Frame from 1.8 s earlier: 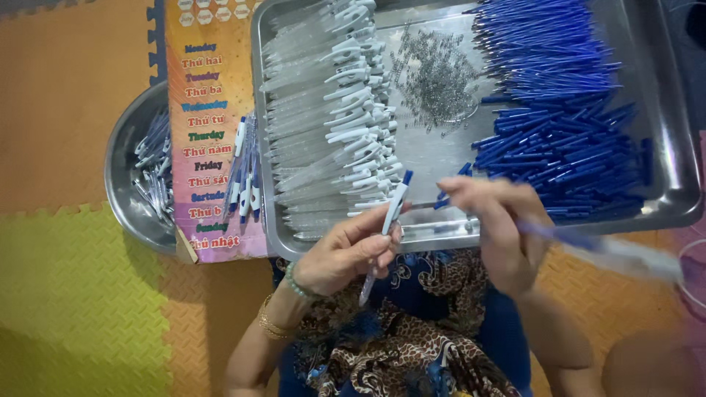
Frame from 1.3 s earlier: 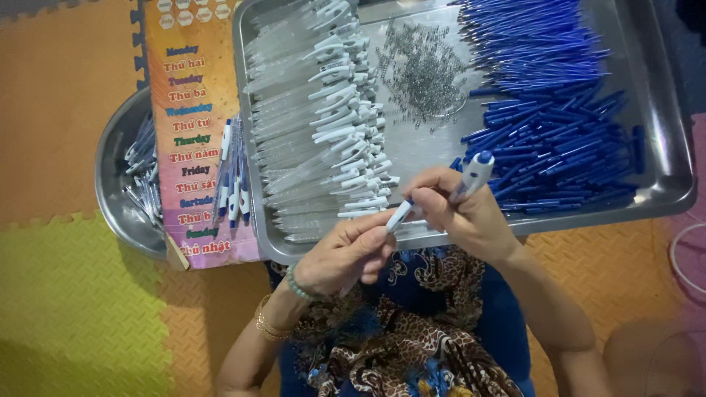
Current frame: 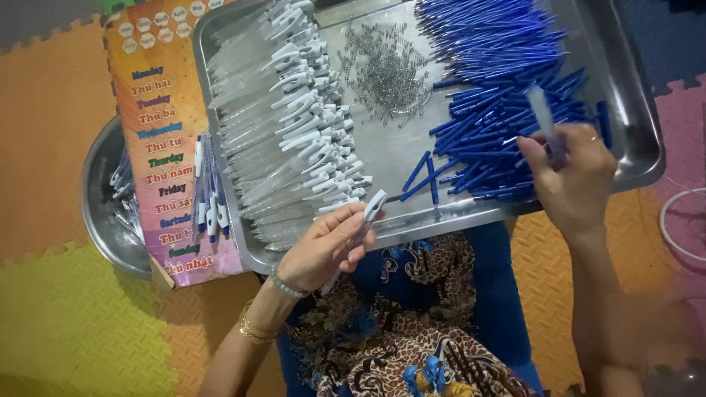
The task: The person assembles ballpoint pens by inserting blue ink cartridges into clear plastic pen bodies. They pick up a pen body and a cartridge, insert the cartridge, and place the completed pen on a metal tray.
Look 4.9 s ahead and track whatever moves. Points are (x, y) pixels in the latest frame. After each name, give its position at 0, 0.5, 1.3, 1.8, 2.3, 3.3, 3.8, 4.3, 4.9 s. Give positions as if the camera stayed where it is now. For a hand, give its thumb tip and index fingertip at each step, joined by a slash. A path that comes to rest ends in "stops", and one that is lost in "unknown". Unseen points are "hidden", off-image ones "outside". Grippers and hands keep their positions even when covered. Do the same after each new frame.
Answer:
blue and white ballpoint pen: (547, 127) (439, 162) (488, 150) (513, 138) (539, 126) (571, 114) outside outside outside
clear pen body with white clip: (356, 237) (366, 198) (335, 208) (333, 210) (322, 219) (379, 172) (347, 111) (365, 68) (381, 65)
thin blue ink cartridge: hidden hidden (400, 181) (411, 179) (419, 176) (467, 150) hidden hidden hidden
left hand: (361, 219)/(382, 216) (364, 204)/(367, 193) (343, 200)/(358, 187) (339, 204)/(361, 198) (349, 222)/(356, 196) (402, 174)/(405, 169) (379, 109)/(372, 110) (383, 70)/(382, 73) (378, 58)/(385, 64)
right hand: (523, 141)/(542, 141) (399, 180)/(375, 189) (426, 166)/(423, 167) (451, 147)/(447, 158) (468, 140)/(463, 152) (496, 126)/(491, 134) (593, 15)/(579, 26) (564, 5)/(555, 20) (562, 23)/(552, 28)

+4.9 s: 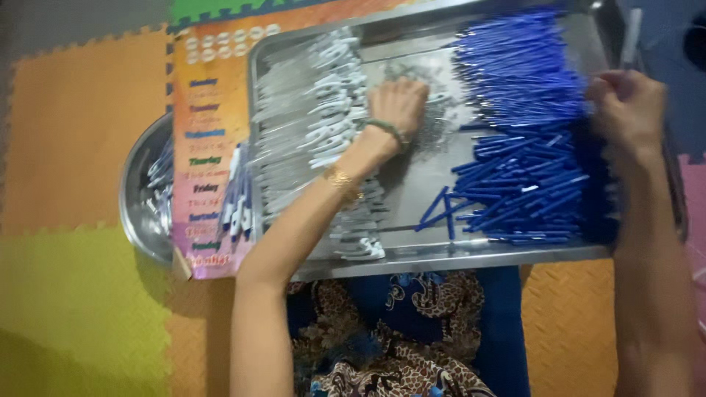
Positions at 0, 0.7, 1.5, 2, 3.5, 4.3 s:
blue and white ballpoint pen: (629, 55) (608, 65) (505, 159) (509, 175) (449, 244) (453, 258)
clear pen body with white clip: (414, 101) (285, 112) hidden hidden hidden hidden
clear pen body with white clip: hidden hidden (224, 189) (231, 187) (351, 247) (359, 253)
blue pen plunger: hidden hidden (234, 146) (241, 147) (354, 198) (367, 199)
left hand: (411, 95)/(417, 101) (300, 117)/(307, 93) (326, 171)/(324, 147) (237, 184)/(232, 173) (361, 256)/(367, 221) (365, 258)/(376, 226)
right hand: (590, 86)/(581, 89) (597, 80)/(611, 68) (496, 168)/(507, 154) (503, 183)/(511, 171) (377, 241)/(392, 237) (374, 240)/(387, 240)

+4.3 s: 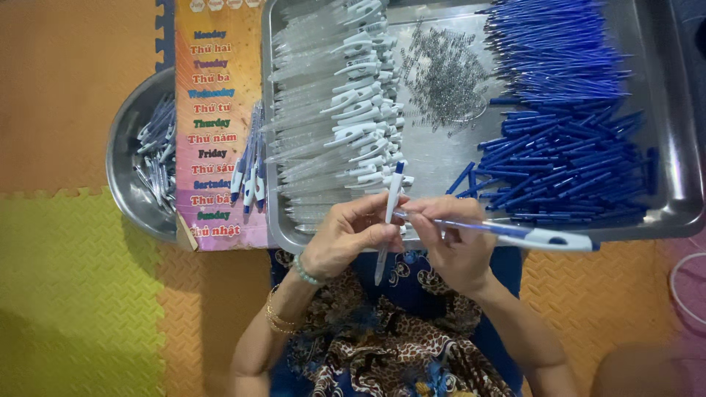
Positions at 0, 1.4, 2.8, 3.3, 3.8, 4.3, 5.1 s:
blue and white ballpoint pen: (499, 230) (478, 168) (544, 174) (492, 170) (496, 193) (530, 170) (580, 153)
clear pen body with white clip: (388, 224) (394, 232) (401, 243) (389, 240) (393, 238) (390, 238) (385, 234)
thin blue ink cartridge: hidden hidden (440, 225) (434, 216) (439, 215) (458, 209) (486, 197)
blue pen plunger: (399, 168) (431, 197) (475, 207) hidden hidden hidden hidden
left hand: (395, 230)/(404, 197) (393, 226)/(417, 202) (417, 240)/(441, 219) (402, 235)/(425, 215) (407, 234)/(431, 215) (410, 238)/(429, 218) (410, 235)/(427, 221)
right hand: (410, 210)/(426, 211) (446, 175)/(436, 188) (510, 184)/(497, 182) (480, 188)/(487, 184) (448, 212)/(453, 192) (492, 175)/(483, 199) (536, 158)/(523, 185)

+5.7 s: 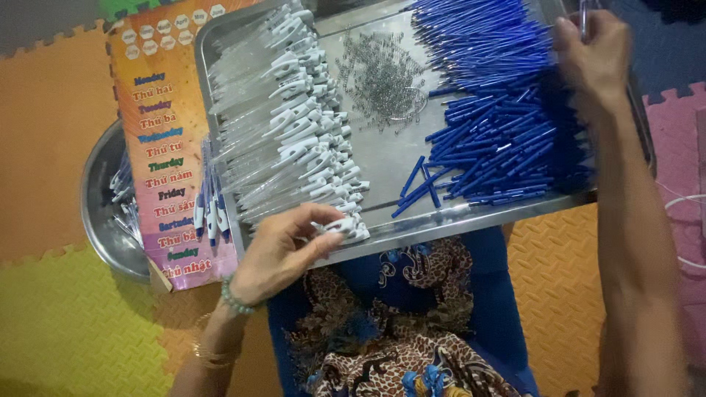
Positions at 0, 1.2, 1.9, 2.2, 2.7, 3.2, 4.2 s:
blue and white ballpoint pen: (584, 20) (430, 107) (450, 89) (451, 94) (437, 66) (409, 70) (413, 63)
clear pen body with white clip: (309, 235) (274, 115) (206, 33) (242, 15) (250, 22) hidden hidden
left hand: (342, 240)/(344, 221) (336, 116)/(337, 109) (231, 32)/(225, 11) (265, 10)/outside (264, 18)/(265, 11) (261, 14)/(273, 9) (269, 23)/(270, 2)
right hand: (562, 21)/(561, 24) (399, 136)/(383, 130) (426, 109)/(410, 107) (423, 115)/(409, 113) (415, 80)/(417, 87) (401, 79)/(415, 88) (402, 82)/(405, 80)

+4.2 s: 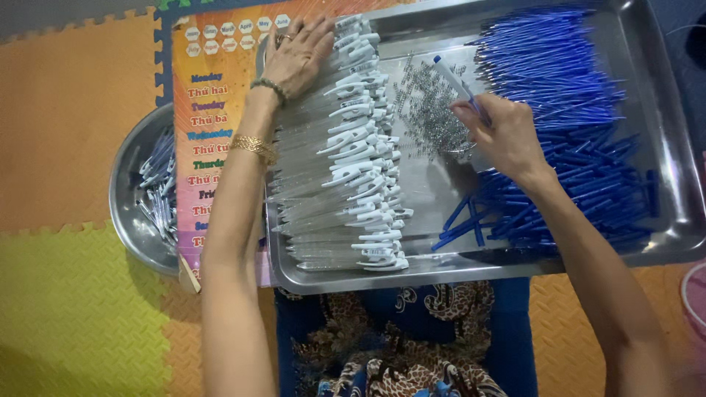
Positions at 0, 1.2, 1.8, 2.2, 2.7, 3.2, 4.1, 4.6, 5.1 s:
blue and white ballpoint pen: (469, 97) (349, 171) (488, 153) (483, 159) (464, 140) (437, 109) (479, 238) (441, 256) (472, 270)
blue and white ballpoint pen: hidden hidden (247, 192) (247, 192) (232, 191) (211, 191) (358, 236) (363, 228) (407, 248)
left hand: (332, 40)/(332, 18) (344, 52)/(340, 22) (195, 138)/(203, 148) (255, 197)/(234, 202) (243, 204)/(232, 190) (222, 208)/(217, 198) (361, 275)/(366, 256) (365, 267)/(371, 248) (391, 269)/(403, 244)
right hand: (455, 114)/(458, 112) (350, 181)/(337, 156) (471, 167)/(464, 150) (466, 165)/(458, 151) (446, 154)/(443, 155) (424, 124)/(414, 116) (493, 229)/(489, 227) (443, 250)/(435, 249) (460, 236)/(467, 214)

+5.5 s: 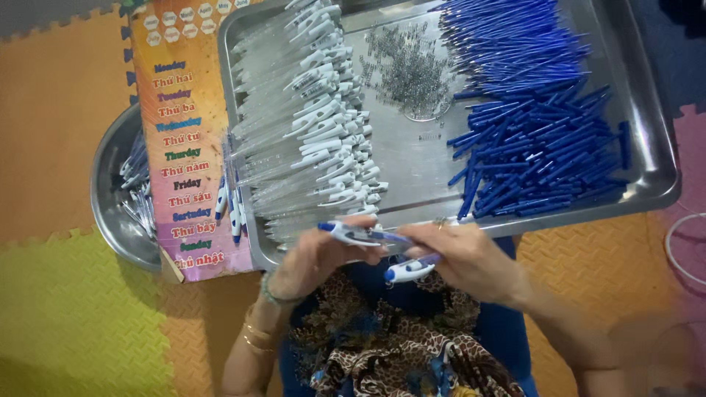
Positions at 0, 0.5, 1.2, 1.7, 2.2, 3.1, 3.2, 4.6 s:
blue and white ballpoint pen: (428, 262) (413, 140) (519, 74) (465, 230) (460, 248) (473, 255) (459, 256) (476, 233)
blue and white ballpoint pen: (375, 235) (349, 269) (360, 266) (372, 262) (374, 263) (387, 255) (388, 261) (400, 277)
left hand: (321, 235)/(372, 223) (341, 264)/(359, 259) (349, 248)/(376, 239) (359, 245)/(379, 225) (370, 255)/(381, 233) (379, 256)/(400, 236) (385, 255)/(409, 260) (402, 273)/(422, 255)
right hand: (421, 249)/(399, 235) (415, 150)/(425, 156) (482, 89)/(453, 107) (391, 245)/(398, 234) (383, 252)/(391, 243) (430, 229)/(410, 216) (416, 240)/(396, 226) (437, 234)/(425, 236)

